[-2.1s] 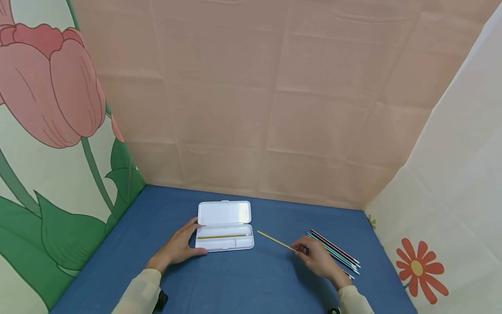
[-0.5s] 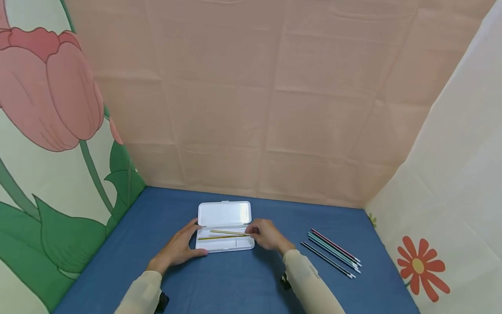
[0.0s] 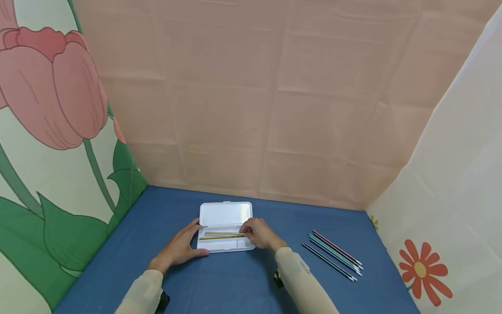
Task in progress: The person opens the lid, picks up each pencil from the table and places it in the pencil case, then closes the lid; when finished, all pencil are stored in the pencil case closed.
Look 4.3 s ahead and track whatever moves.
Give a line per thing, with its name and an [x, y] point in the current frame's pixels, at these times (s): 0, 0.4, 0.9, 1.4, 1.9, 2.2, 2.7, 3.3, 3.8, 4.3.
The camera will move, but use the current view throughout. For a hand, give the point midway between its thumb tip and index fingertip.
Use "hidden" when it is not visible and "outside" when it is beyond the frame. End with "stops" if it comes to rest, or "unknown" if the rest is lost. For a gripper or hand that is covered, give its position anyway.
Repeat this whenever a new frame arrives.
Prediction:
right hand: [240, 234] [235, 234] [234, 234] [233, 234] [233, 233] [235, 233] [241, 233] [259, 240] [279, 252] [305, 261]

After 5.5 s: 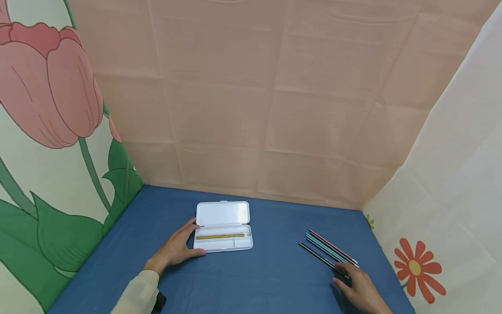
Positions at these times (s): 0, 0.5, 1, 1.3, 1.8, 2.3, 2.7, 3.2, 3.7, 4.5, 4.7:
dark pencil: [323, 261] [323, 265] [321, 267] [320, 263] [310, 254] [291, 243] [274, 236] [252, 231] [237, 229] [225, 231] [223, 231]
right hand: [328, 273] [327, 277] [328, 277] [328, 275] [317, 263] [298, 250] [282, 243] [262, 237] [249, 233] [236, 233] [235, 232]

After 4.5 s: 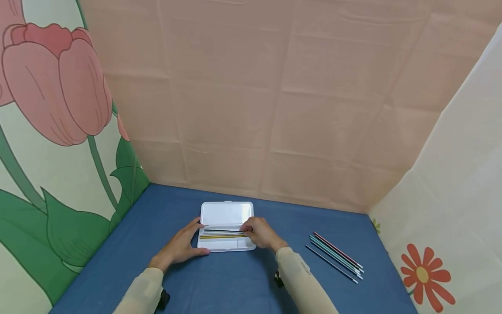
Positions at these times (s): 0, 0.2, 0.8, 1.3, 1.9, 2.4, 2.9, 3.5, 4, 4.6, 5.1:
right hand: [240, 233] [239, 232] [236, 233] [236, 233] [236, 232] [236, 232] [239, 230] [250, 235] [268, 243] [300, 252] [322, 260]

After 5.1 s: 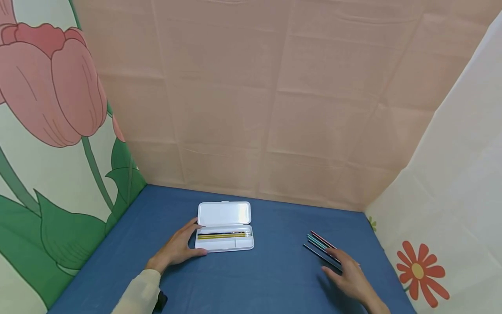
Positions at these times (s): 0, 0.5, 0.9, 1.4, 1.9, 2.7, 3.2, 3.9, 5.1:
dark pencil: [328, 263] [328, 263] [328, 263] [329, 266] [328, 266] [322, 263] [308, 254] [283, 241] [240, 228]
right hand: [320, 258] [329, 266] [331, 270] [331, 274] [333, 277] [329, 271] [316, 262] [292, 246] [253, 230]

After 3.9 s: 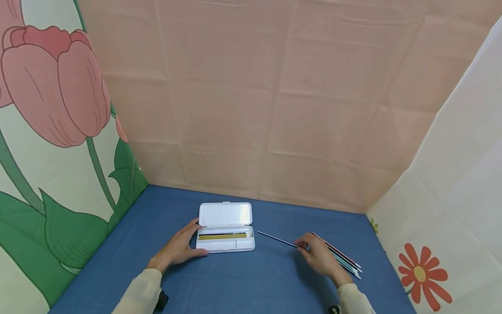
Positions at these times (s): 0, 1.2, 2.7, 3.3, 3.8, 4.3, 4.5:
dark pencil: [283, 242] [242, 229] [224, 231] stops
right hand: [293, 247] [254, 231] [235, 230] stops

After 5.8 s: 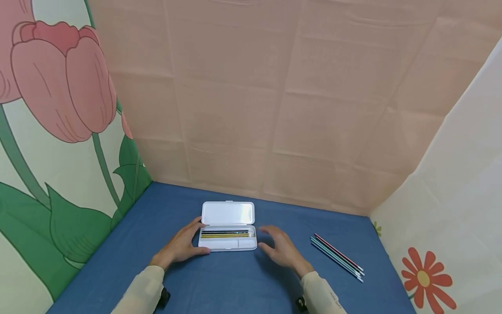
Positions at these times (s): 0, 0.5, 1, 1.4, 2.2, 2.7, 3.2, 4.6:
blue pencil: [336, 262] [336, 262] [336, 262] [336, 262] [336, 262] [337, 265] [335, 266] [317, 254]
right hand: [256, 236] [274, 245] [297, 252] [318, 258] [334, 266] [335, 270] [335, 274] [318, 260]

